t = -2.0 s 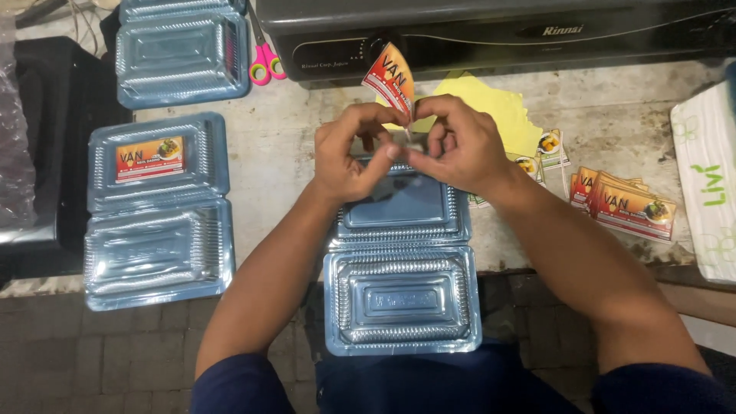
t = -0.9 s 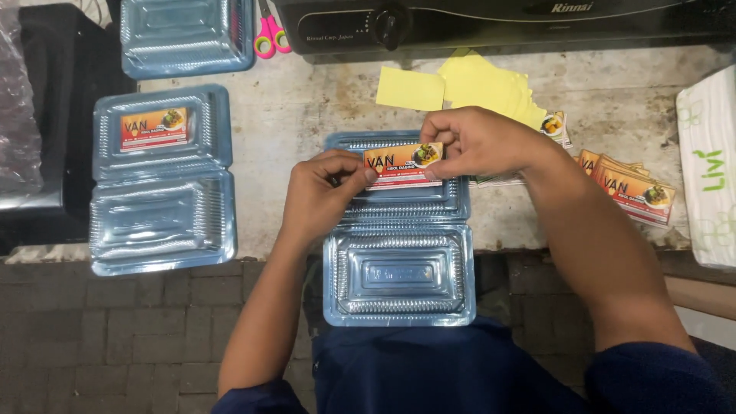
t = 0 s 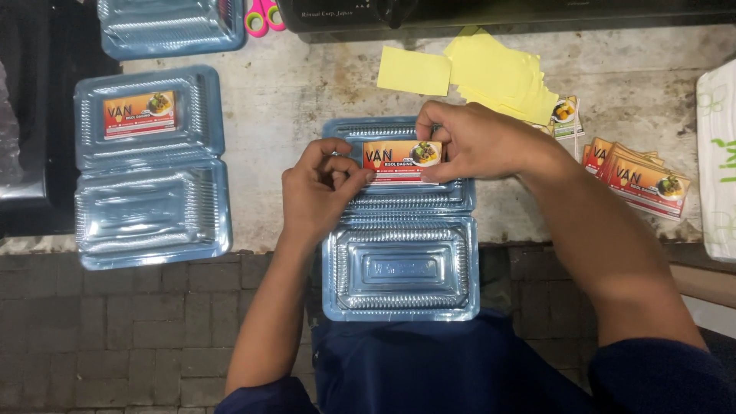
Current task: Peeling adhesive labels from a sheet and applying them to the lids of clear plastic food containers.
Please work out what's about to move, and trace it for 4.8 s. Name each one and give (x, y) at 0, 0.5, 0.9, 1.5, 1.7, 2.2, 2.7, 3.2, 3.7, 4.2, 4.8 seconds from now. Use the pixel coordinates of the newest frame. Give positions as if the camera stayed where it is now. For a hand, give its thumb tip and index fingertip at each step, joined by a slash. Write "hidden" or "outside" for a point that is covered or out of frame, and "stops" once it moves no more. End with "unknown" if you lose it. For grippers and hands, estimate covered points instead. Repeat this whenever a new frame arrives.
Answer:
left hand: (371, 174)/(350, 154) (371, 174)/(348, 151) (373, 174)/(350, 152) (371, 175)/(350, 153) (371, 174)/(350, 153) (369, 175)/(349, 151) (397, 157)/(357, 114) (382, 149)/(352, 121) (396, 171)/(357, 119) (399, 176)/(364, 119) (377, 150)/(363, 121)
right hand: (425, 181)/(427, 143) (425, 184)/(426, 144) (426, 181)/(424, 145) (430, 185)/(427, 146) (429, 186)/(426, 147) (428, 184)/(429, 137) (400, 140)/(418, 101) (417, 145)/(428, 94) (419, 180)/(418, 96) (408, 190)/(403, 110) (416, 144)/(416, 102)

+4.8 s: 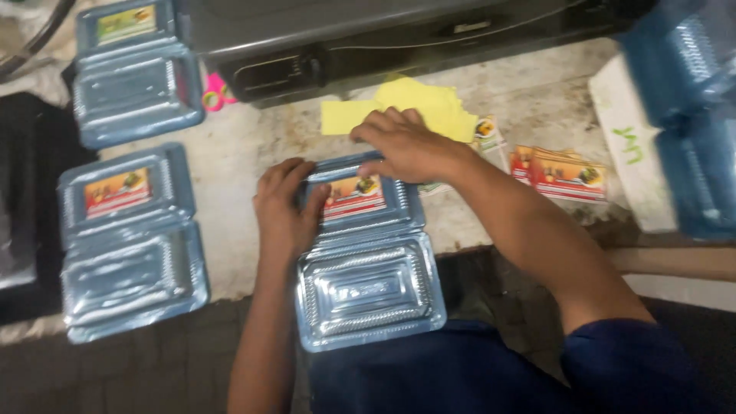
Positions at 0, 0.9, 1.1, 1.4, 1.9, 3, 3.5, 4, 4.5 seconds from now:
orange and red VAN label: (350, 195) (343, 199) (344, 200) (343, 199) (345, 202) (343, 208) (341, 221) (288, 193) (79, 202)
clear plastic clamshell container: (361, 241) (361, 241) (361, 241) (361, 241) (361, 241) (356, 250) (355, 252) (325, 249) (95, 250)
left hand: (329, 188)/(313, 165) (324, 185)/(308, 166) (319, 185)/(306, 167) (306, 183)/(304, 166) (280, 169)/(285, 154) (262, 171)/(254, 162) (281, 255)/(287, 251) (226, 251)/(236, 248) outside
right hand: (362, 177)/(357, 142) (371, 209)/(354, 145) (365, 189)/(361, 138) (361, 182)/(365, 153) (362, 183)/(364, 154) (370, 148)/(378, 152) (369, 143)/(380, 157) (399, 214)/(383, 196) (372, 170)/(377, 162)

